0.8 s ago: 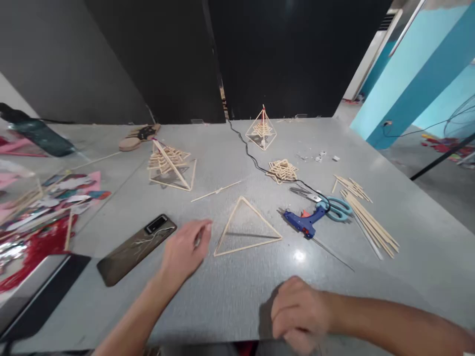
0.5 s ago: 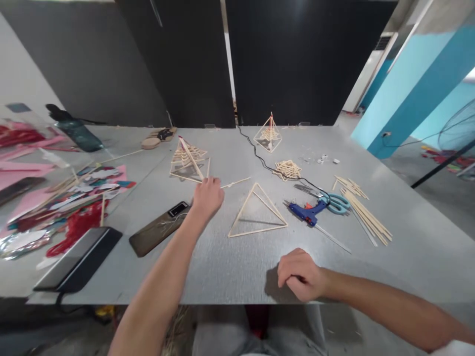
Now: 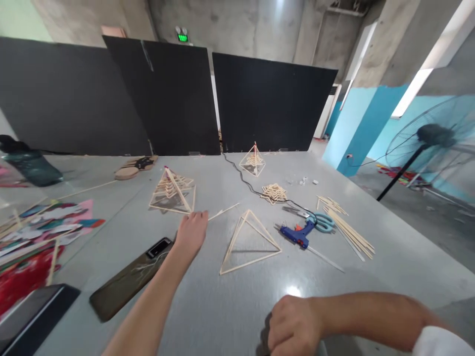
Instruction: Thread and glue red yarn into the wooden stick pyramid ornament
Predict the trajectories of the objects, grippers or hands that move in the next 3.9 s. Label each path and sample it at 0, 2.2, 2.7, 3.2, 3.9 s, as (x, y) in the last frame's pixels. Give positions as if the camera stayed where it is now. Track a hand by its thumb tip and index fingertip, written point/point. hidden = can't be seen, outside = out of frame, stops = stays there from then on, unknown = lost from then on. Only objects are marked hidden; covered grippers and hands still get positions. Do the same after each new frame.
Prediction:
long wooden stick: (215, 216) (288, 294) (286, 294) (305, 225) (285, 173)
right hand: outside (278, 314)/(270, 312) (278, 313)/(270, 314) (295, 229)/(290, 251) (337, 149)/(322, 155)

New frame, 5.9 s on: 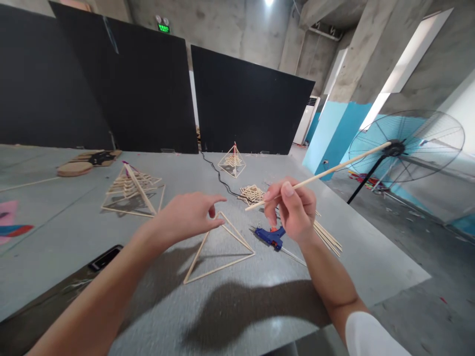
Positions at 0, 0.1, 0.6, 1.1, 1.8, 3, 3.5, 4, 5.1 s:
long wooden stick: (312, 179) (312, 179) (313, 177) (316, 178) (319, 179) (315, 182) (256, 178) (251, 194) (267, 209)
wooden stick pyramid frame: (219, 251) (219, 251) (220, 238) (220, 239) (219, 241) (219, 242) (219, 241) (217, 239) (203, 239)
star-shaped layered stick lattice: (252, 195) (252, 195) (252, 195) (252, 195) (252, 195) (252, 195) (252, 195) (250, 195) (241, 216)
left hand: (224, 219)/(226, 202) (225, 219)/(227, 207) (223, 212)/(223, 213) (224, 210)/(227, 205) (226, 204)/(229, 202) (226, 204)/(229, 206) (224, 220)/(232, 213) (219, 209)/(226, 210) (206, 205)/(215, 206)
right hand: (285, 184)/(263, 202) (285, 184)/(263, 203) (281, 185)/(263, 204) (283, 185)/(265, 206) (284, 185)/(267, 208) (287, 182)/(269, 204) (250, 176)/(252, 177) (250, 193)/(251, 189) (255, 219)/(257, 203)

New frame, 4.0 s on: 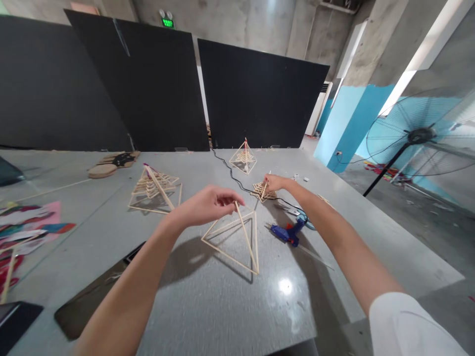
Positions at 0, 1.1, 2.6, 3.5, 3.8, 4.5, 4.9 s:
long wooden stick: (264, 190) (284, 208) (259, 243) (256, 280) stops
wooden stick pyramid frame: (237, 237) (223, 237) (224, 249) (230, 240) stops
star-shaped layered stick lattice: (263, 192) (244, 230) (213, 267) (238, 260) (233, 253) (232, 259) (237, 261)
left hand: (237, 208)/(244, 209) (224, 205)/(231, 205) (226, 222)/(239, 211) (221, 270)/(228, 235) (214, 266)/(217, 233) (211, 263)/(210, 239) (226, 260)/(226, 233)
right hand: (263, 189)/(264, 185) (271, 217)/(273, 202) (246, 254)/(250, 242) (245, 272)/(252, 269) stops

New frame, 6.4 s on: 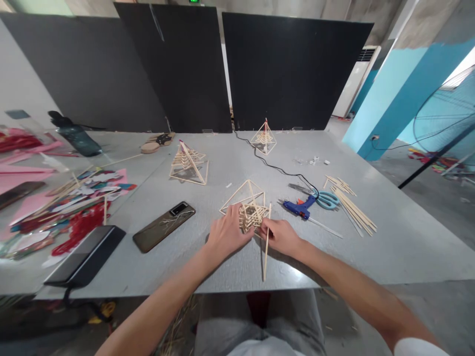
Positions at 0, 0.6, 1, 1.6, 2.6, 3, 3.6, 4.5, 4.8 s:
long wooden stick: (267, 241) (270, 239) (268, 241) (277, 232) (285, 216) (292, 215) (300, 215) (306, 220) (306, 221)
wooden stick pyramid frame: (247, 206) (248, 207) (247, 208) (250, 212) (248, 220) (245, 222) (252, 217) (251, 213) (249, 213)
star-shaped layered stick lattice: (252, 217) (249, 216) (249, 212) (247, 201) (248, 202) (247, 203) (258, 201) (255, 199) (254, 198)
left hand: (250, 225)/(243, 208) (247, 224)/(239, 204) (246, 220)/(242, 207) (245, 210)/(234, 196) (244, 211)/(237, 192) (245, 211)/(236, 191) (233, 200)/(220, 183) (251, 220)/(247, 206) (249, 217)/(247, 206)
right hand: (261, 233)/(266, 234) (260, 227)/(267, 232) (260, 229)/(267, 233) (269, 219)/(277, 224) (267, 206)/(275, 214) (265, 212)/(271, 214) (271, 209)/(269, 210) (270, 214)/(269, 212) (270, 216)/(269, 214)

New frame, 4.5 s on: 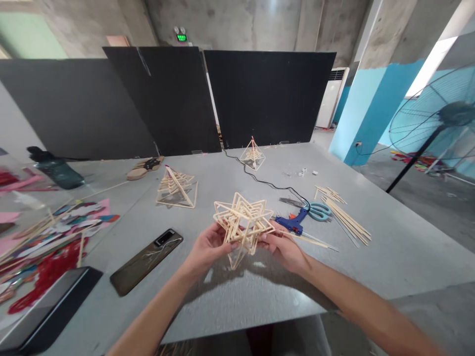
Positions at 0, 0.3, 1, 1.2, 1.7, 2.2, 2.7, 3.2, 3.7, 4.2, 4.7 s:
long wooden stick: (297, 237) (296, 238) (294, 242) (294, 241) (290, 237) (290, 237) (291, 236) (290, 235) (286, 237) stops
wooden stick pyramid frame: (240, 235) (239, 235) (237, 237) (236, 239) (234, 244) (233, 240) stops
star-shaped layered stick lattice: (243, 220) (242, 219) (239, 219) (239, 221) (235, 220) (232, 218) (232, 218) (234, 220) (233, 223) stops
left hand: (240, 244)/(236, 228) (237, 241)/(236, 228) (235, 238)/(233, 222) (234, 235)/(233, 220) (228, 227)/(230, 222) (222, 227)/(225, 222) (221, 227)/(222, 222) (221, 227)/(223, 221) (218, 230)/(223, 221) (218, 231)/(226, 218) (218, 233)/(221, 225)
right hand: (259, 235)/(259, 233) (259, 237)/(259, 235) (261, 232)/(275, 234) (261, 231)/(275, 233) (263, 227)/(272, 233) (262, 231)/(266, 234) (265, 226)/(268, 234) (266, 224)/(262, 235) (261, 228)/(259, 240) (260, 230)/(257, 243) (258, 230)/(257, 242)

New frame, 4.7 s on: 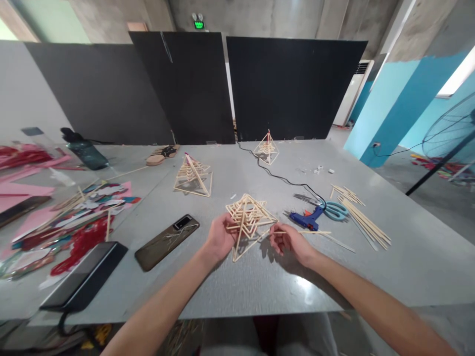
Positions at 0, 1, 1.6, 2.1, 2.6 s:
long wooden stick: (301, 232) (297, 241) (298, 269) (310, 270) (304, 263)
left hand: (235, 223)/(238, 215) (237, 223)/(244, 206) stops
right hand: (275, 224)/(272, 235) (272, 233)/(275, 258) (265, 253)/(267, 255) (295, 252)/(293, 252) (301, 247)/(292, 242)

